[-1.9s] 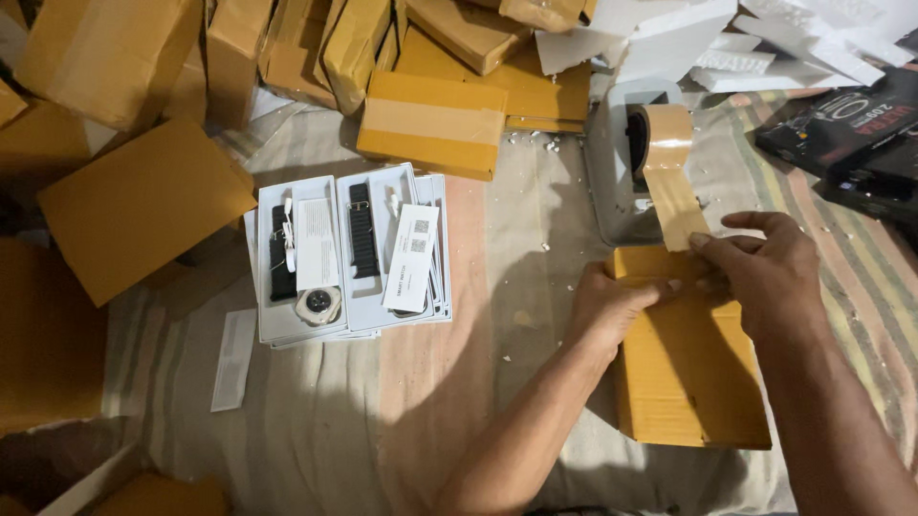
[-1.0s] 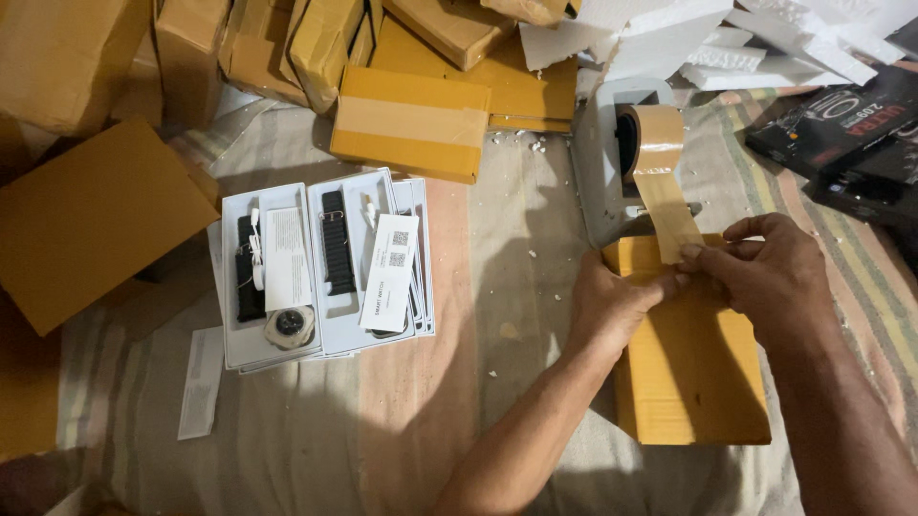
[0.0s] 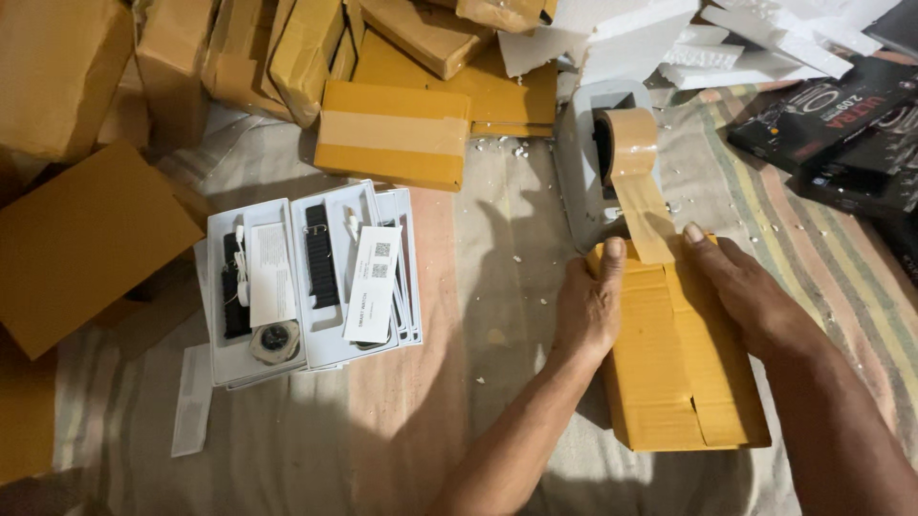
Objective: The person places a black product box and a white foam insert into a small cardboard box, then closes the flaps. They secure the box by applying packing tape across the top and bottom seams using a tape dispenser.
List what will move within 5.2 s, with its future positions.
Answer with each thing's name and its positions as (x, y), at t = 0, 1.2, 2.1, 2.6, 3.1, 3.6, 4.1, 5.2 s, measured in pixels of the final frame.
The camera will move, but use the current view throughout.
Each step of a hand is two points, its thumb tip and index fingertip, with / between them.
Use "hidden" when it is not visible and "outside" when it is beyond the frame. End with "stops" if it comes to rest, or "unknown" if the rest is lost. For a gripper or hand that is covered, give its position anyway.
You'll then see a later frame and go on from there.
small yellow-brown cardboard box: (678, 347) (696, 303) (697, 341) (692, 340) (706, 339) (684, 387) (677, 381) (656, 371)
strip of brown packing tape: (644, 218) (671, 217) (666, 243) (664, 242) (674, 250) (664, 303) (658, 297) (642, 324)
left hand: (616, 242)/(602, 266) (701, 324)/(639, 256) (703, 392)/(638, 301) (709, 377)/(636, 300) (663, 336)/(654, 301) (643, 394)/(641, 363) (584, 318)/(589, 326) (588, 293)/(579, 270)
right hand: (699, 230)/(687, 250) (696, 305)/(737, 256) (748, 334)/(743, 293) (735, 303)/(746, 291) (704, 357)/(722, 295) (723, 325)/(683, 321) (690, 310)/(659, 321) (695, 310)/(686, 284)

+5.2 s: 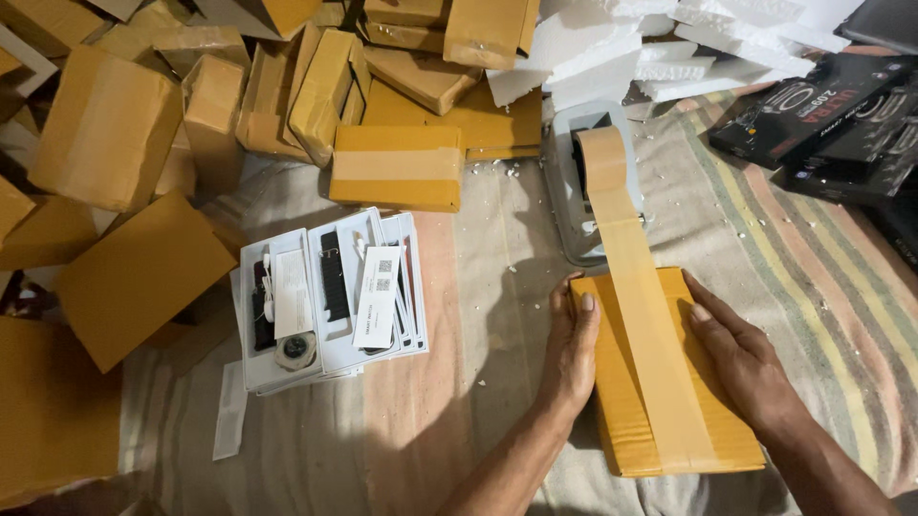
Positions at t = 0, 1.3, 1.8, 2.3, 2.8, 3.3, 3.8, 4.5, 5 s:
small yellow-brown cardboard box: (664, 373) (670, 375) (652, 361) (660, 363) (641, 363) (639, 366) (651, 363) (674, 357) (669, 321)
strip of brown packing tape: (647, 327) (648, 321) (637, 291) (644, 295) (627, 249) (624, 221) (636, 268) (650, 273) (659, 231)
left hand: (588, 298)/(581, 278) (588, 297)/(590, 277) (597, 312)/(589, 281) (604, 305)/(594, 269) (602, 301)/(593, 270) (604, 299)/(595, 270) (602, 303)/(597, 276) (616, 297)/(602, 263) (658, 323)/(618, 249)
right hand: (698, 310)/(691, 286) (710, 311)/(698, 278) (586, 449)/(638, 348) (621, 444)/(653, 378) (594, 365)/(635, 279) (588, 330)/(624, 254) (589, 407)/(624, 313) (654, 300)/(677, 280) (675, 300)/(716, 240)

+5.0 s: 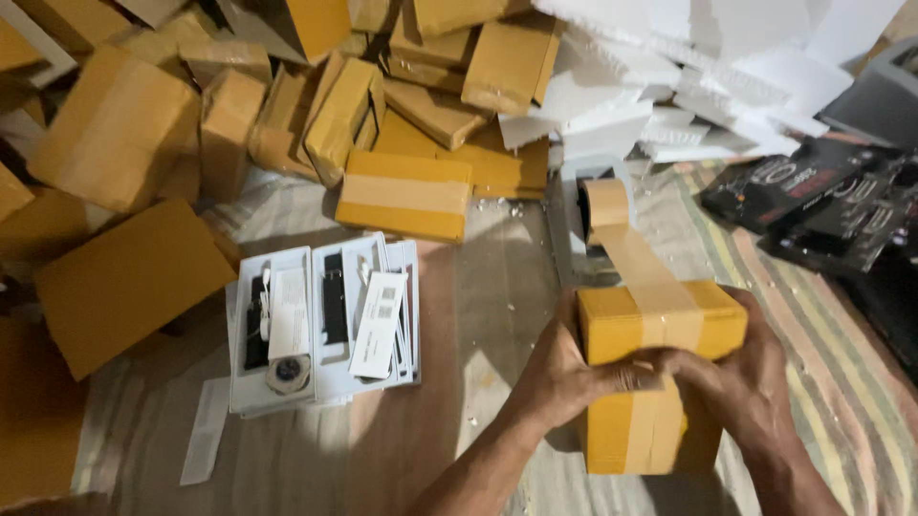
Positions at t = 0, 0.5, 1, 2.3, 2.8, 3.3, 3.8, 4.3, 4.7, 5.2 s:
small yellow-brown cardboard box: (658, 373) (676, 379) (676, 383) (688, 462) (680, 487) (677, 437) (699, 448) (729, 426) (731, 433) (730, 441)
strip of brown packing tape: (653, 284) (661, 298) (651, 288) (660, 348) (661, 378) (664, 378) (679, 381) (708, 374) (709, 380) (703, 385)
left hand: (651, 374)/(613, 298) (672, 423)/(627, 342) (677, 359)/(640, 342) (669, 513)/(627, 433) (592, 449)/(587, 424) (604, 346)/(587, 340) (605, 349)/(590, 344) (626, 334)/(620, 327) (621, 342)/(617, 329) (626, 342)/(630, 338)
right hand: (664, 352)/(703, 297) (685, 360)/(699, 339) (685, 321)/(706, 353) (847, 438)/(735, 430) (747, 441)/(703, 429) (735, 429)/(732, 408) (754, 426)/(730, 402) (810, 410)/(785, 387) (813, 425)/(777, 393) (795, 431)/(783, 408)

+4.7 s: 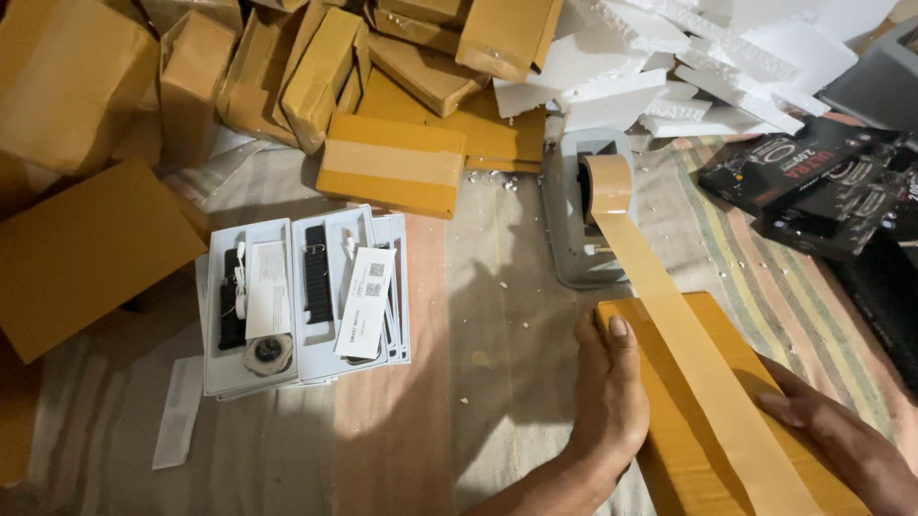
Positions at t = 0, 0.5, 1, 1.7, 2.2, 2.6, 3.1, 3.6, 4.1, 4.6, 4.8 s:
small yellow-brown cardboard box: (713, 409) (711, 416) (700, 413) (675, 421) (671, 430) (661, 438) (655, 447) (687, 442) (675, 447) (722, 454) (746, 455)
strip of brown packing tape: (694, 358) (688, 362) (674, 363) (653, 371) (655, 374) (647, 378) (652, 381) (684, 378) (667, 378) (708, 382) (722, 384)
left hand: (615, 321)/(609, 307) (620, 322)/(621, 317) (611, 334)/(611, 312) (604, 341)/(595, 324) (648, 362)/(607, 329) (639, 367)/(601, 331) (605, 348)/(594, 339) (613, 343)/(609, 356) (607, 332)/(604, 366) (633, 336)/(629, 366) (647, 340)/(646, 365)
right hand: (789, 401)/(754, 370) (770, 405)/(757, 383) (753, 407)/(760, 377) (718, 445)/(730, 398) (732, 461)/(746, 409) (720, 470)/(727, 428) (732, 486)/(729, 450) (759, 469)/(742, 426) (723, 456)/(721, 445) (797, 466)/(812, 440) (844, 476)/(855, 449)

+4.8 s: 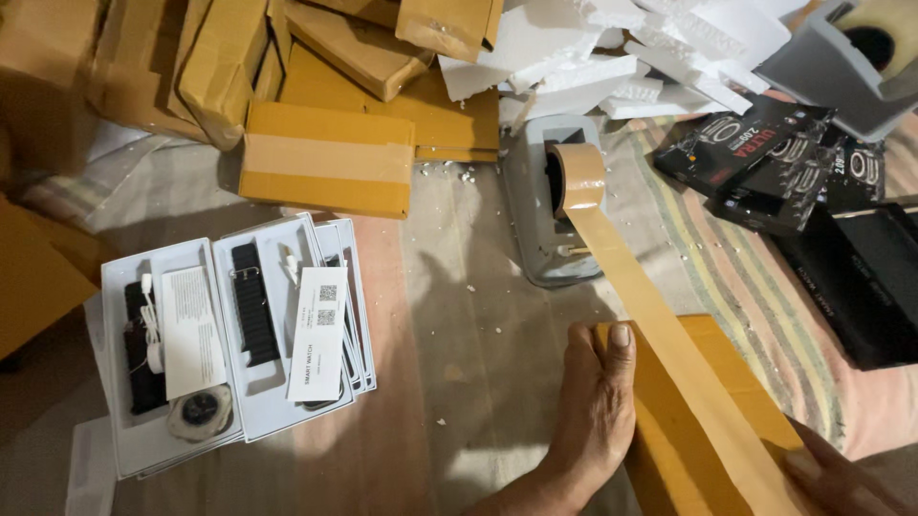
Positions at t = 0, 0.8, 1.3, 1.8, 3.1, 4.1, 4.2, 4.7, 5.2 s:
small yellow-brown cardboard box: (706, 423) (690, 432) (682, 430) (661, 421) (647, 420) (609, 378) (611, 378) (615, 333) (615, 342)
strip of brown packing tape: (680, 358) (671, 370) (662, 370) (645, 360) (614, 308) (597, 267) (596, 266) (600, 243) (595, 245)
left hand: (619, 331)/(616, 353) (619, 346)/(606, 362) (620, 348)/(606, 355) (634, 367)/(598, 328) (611, 372)/(593, 336) (623, 297)/(569, 291) (631, 299)/(579, 298) (613, 264)/(583, 262) (564, 252)/(568, 260)
right hand: (781, 425)/(786, 398) (779, 473)/(755, 445) (770, 458)/(748, 447) (712, 461)/(723, 410) (593, 473)/(631, 385) (604, 363)/(621, 315) (604, 367)/(623, 317) (632, 307)/(643, 257) (664, 261)/(654, 248)

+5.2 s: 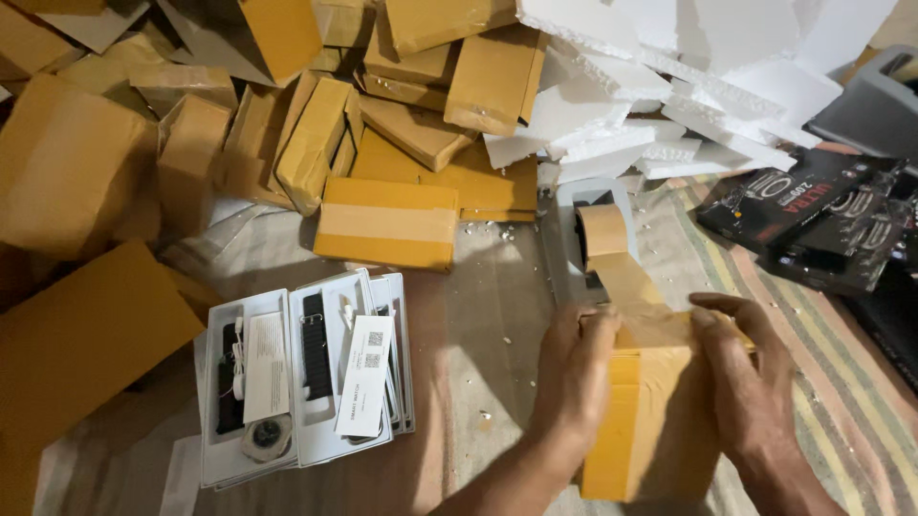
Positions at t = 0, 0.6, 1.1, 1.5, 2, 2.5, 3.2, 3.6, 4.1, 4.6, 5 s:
small yellow-brown cardboard box: (660, 404) (674, 424) (666, 436) (660, 440) (655, 450) (646, 476) (664, 488) outside outside (532, 382) (533, 378)
strip of brown packing tape: (635, 301) (639, 319) (632, 327) (627, 335) (624, 336) (610, 350) (667, 489) outside outside (551, 445) (553, 444)
left hand: (601, 308)/(608, 316) (643, 307)/(642, 314) (633, 328)/(632, 339) (627, 328)/(626, 337) (634, 315)/(633, 322) (623, 323)/(623, 332) (664, 436)/(623, 458) (663, 498)/(638, 503) outside (555, 453)/(565, 429) (560, 446)/(563, 419)
right hand: (710, 320)/(702, 306) (711, 338)/(702, 337) (693, 341)/(682, 349) (677, 340)/(669, 351) (682, 343)/(688, 349) (664, 387)/(658, 347) (723, 484)/(714, 410) outside/(687, 492) outside (593, 430)/(591, 387) (598, 431)/(593, 392)

